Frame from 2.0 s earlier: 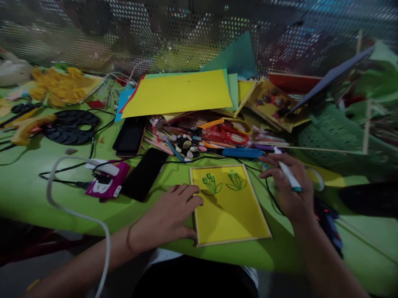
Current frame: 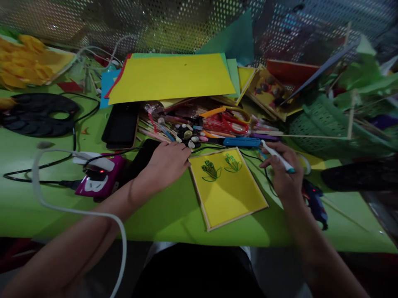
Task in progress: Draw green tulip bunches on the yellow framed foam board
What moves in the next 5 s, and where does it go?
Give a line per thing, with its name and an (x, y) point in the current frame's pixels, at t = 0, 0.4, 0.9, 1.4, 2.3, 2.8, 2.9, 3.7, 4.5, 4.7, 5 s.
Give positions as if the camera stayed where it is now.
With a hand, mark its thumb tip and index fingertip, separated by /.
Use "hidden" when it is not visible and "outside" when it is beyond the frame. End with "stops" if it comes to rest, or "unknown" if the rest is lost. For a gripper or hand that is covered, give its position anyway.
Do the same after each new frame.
white marker with teal end: (278, 156) (279, 158) (281, 159) (284, 160) (257, 197) (259, 193) (267, 186) (285, 182) (288, 183) (287, 184) (285, 185)
left hand: (187, 161)/(186, 158) (190, 165)/(188, 158) (193, 177)/(191, 158) (194, 177)/(194, 156) (194, 176)/(194, 155) (191, 177)/(194, 156) (189, 177)/(193, 157) (187, 175)/(193, 158) (192, 187)/(198, 174) (200, 235)/(214, 215) (199, 243)/(214, 217)

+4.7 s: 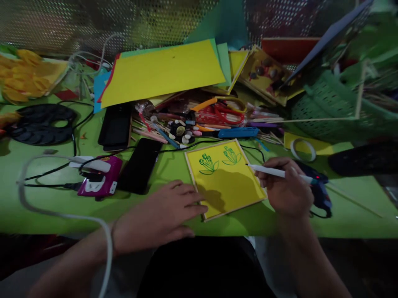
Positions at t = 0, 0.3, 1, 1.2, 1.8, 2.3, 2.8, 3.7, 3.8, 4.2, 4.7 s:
white marker with teal end: (280, 173) (277, 174) (269, 176) (274, 175) (273, 177) (256, 180) (240, 184) stops
left hand: (194, 226)/(208, 207) (195, 234)/(209, 209) (197, 231)/(206, 206) (201, 226)/(209, 206) (202, 222)/(209, 205) (211, 227)/(216, 207) (212, 228)/(214, 207) (210, 224)/(214, 207) stops
right hand: (286, 165)/(268, 166) (286, 168)/(265, 167) (277, 172)/(258, 168) (283, 173)/(262, 169) (281, 172)/(259, 170) (260, 179)/(242, 175) (236, 184)/(225, 180) (227, 186)/(233, 186) stops

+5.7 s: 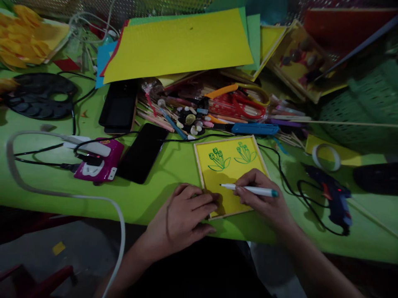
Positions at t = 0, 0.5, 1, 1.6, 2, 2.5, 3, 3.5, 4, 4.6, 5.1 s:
white marker with teal end: (250, 190) (250, 189) (251, 192) (255, 191) (255, 188) (254, 187) (256, 181) (253, 181) (253, 181) (254, 183) (257, 183)
right hand: (236, 186)/(241, 188) (235, 186)/(239, 188) (236, 188)/(241, 191) (239, 187)/(244, 191) (240, 183)/(245, 188) (241, 182)/(246, 186) (242, 180)/(243, 177) (239, 179)/(246, 180) (238, 179)/(246, 180) (241, 181)/(247, 183) (243, 179)/(250, 182)

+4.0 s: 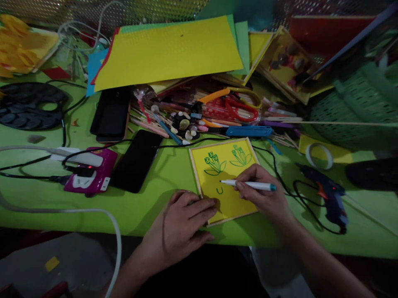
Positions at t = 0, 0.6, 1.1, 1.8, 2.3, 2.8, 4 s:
right hand: (235, 183)/(242, 184) (237, 185)/(244, 187) (239, 183)/(247, 185) (240, 179)/(247, 182) (235, 182)/(243, 185) (245, 179)/(246, 177) (242, 185)/(250, 188)

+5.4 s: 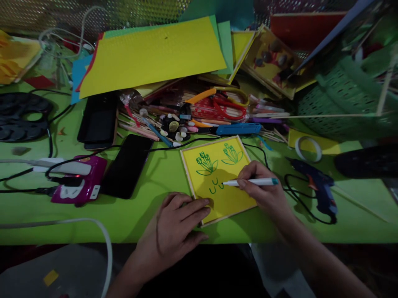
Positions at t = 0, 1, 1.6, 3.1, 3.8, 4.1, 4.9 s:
white marker with teal end: (252, 182) (251, 186) (252, 180) (244, 190) (256, 173) (253, 173) (247, 179)
left hand: (203, 229)/(211, 211) (203, 229)/(211, 212) (203, 230)/(211, 211) (205, 231)/(209, 216) (186, 152)/(186, 150) (188, 148)/(187, 149) (185, 161)/(189, 150)
right hand: (236, 180)/(244, 181) (234, 182)/(244, 185) (239, 176)/(243, 178) (227, 190)/(234, 187) (243, 171)/(248, 169) (241, 172)/(244, 168) (232, 180)/(239, 177)

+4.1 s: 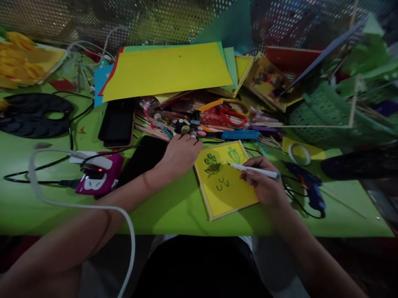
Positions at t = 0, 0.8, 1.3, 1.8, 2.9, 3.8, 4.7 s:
white marker with teal end: (256, 171) (251, 176) (253, 179) stops
left hand: (197, 149)/(196, 150) (194, 161)/(198, 151) (196, 166)/(197, 158) (197, 171)/(197, 155) stops
right hand: (245, 170)/(248, 166) (238, 176)/(243, 174) (239, 176)/(242, 176) (237, 178)/(242, 177) (236, 178)/(242, 178) (234, 180)/(240, 180) (236, 177)/(242, 178)

